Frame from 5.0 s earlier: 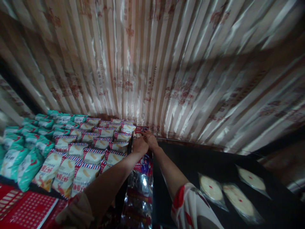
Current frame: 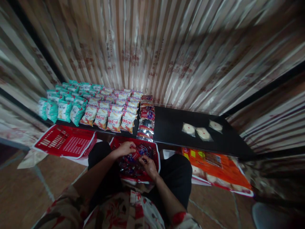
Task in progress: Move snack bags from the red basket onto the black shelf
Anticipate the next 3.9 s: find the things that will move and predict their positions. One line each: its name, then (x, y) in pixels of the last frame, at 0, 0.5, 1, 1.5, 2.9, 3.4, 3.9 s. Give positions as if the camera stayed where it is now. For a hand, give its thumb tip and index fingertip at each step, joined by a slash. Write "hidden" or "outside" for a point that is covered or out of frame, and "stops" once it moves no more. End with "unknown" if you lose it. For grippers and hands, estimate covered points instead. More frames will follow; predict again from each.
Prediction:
red and silver foil snack bag: (137, 156) (137, 155) (140, 151) (142, 147) (147, 145) (149, 140) (151, 136)
left hand: (134, 151)/(135, 148) (134, 147)/(133, 142) (137, 145)/(134, 136) (140, 147)/(140, 142) (148, 145)/(150, 147) unknown
right hand: (140, 159)/(140, 162) (140, 158)/(139, 159) (144, 155)/(142, 156) (147, 154)/(146, 153) (148, 155)/(147, 151) (153, 150)/(153, 145) (159, 142)/(157, 144)

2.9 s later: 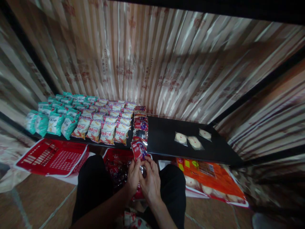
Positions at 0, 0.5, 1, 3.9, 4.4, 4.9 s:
red and silver foil snack bag: (140, 157) (141, 153) (143, 149) (142, 114) stops
right hand: (141, 169)/(139, 164) (146, 162)/(146, 157) (151, 153)/(150, 156) (147, 115)/(147, 114) (147, 113)/(145, 113) (146, 112)/(145, 113)

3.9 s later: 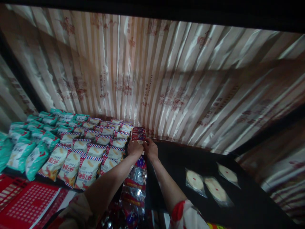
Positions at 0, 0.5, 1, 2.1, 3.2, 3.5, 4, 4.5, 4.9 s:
left hand: (140, 145)/(139, 144) (140, 142)/(141, 140) (140, 141)/(141, 138) (139, 141)/(138, 140) (140, 143)/(138, 140) (140, 146)/(137, 140) (139, 145)/(138, 141) (141, 147)/(138, 141) (142, 155)/(141, 149)
right hand: (145, 142)/(145, 140) (144, 139)/(142, 139) (144, 138)/(142, 137) (144, 139)/(143, 138) (143, 138)/(142, 137) (138, 137)/(136, 135) (138, 138)/(137, 135) (139, 139)/(138, 136) (141, 145)/(138, 144)

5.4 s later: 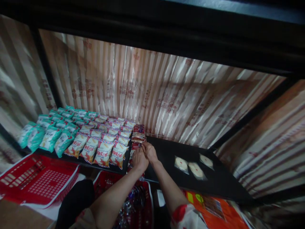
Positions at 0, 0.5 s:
left hand: (144, 153)/(144, 150) (135, 172)/(136, 166)
right hand: (143, 145)/(140, 147) (136, 161)/(133, 164)

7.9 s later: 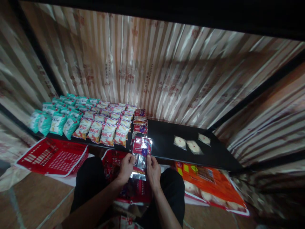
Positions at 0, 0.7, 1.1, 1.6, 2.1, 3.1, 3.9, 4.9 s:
red and silver foil snack bag: (141, 158) (144, 146) (144, 133) (142, 126) (141, 124) (142, 121) stops
left hand: (134, 156)/(133, 162) (138, 145)/(138, 144) (140, 139)/(139, 133) (140, 133)/(139, 129) (140, 131)/(140, 125) (144, 122)/(142, 118) stops
right hand: (149, 156)/(146, 159) (151, 146)/(148, 150) (150, 133)/(148, 136) (148, 126)/(146, 129) (147, 124)/(147, 123) (148, 124)/(147, 122) (149, 125)/(147, 125) (151, 122)/(147, 123)

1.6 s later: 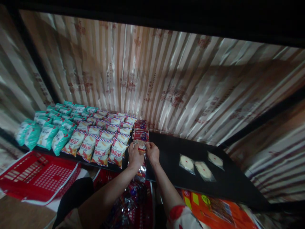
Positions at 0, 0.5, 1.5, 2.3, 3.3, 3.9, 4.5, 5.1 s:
red and silver foil snack bag: (141, 142) (140, 139) (142, 136) (142, 136) (142, 132) stops
left hand: (139, 152)/(138, 145) (139, 149)/(139, 141) (144, 137)/(141, 131) (145, 134)/(142, 129) (146, 136)/(143, 130) stops
right hand: (148, 142)/(146, 145) (147, 139)/(148, 138) (148, 140)/(148, 137) (149, 142)/(148, 141) (152, 137)/(148, 137) (151, 137)/(146, 137) (152, 136)/(147, 137) (153, 128)/(146, 128)

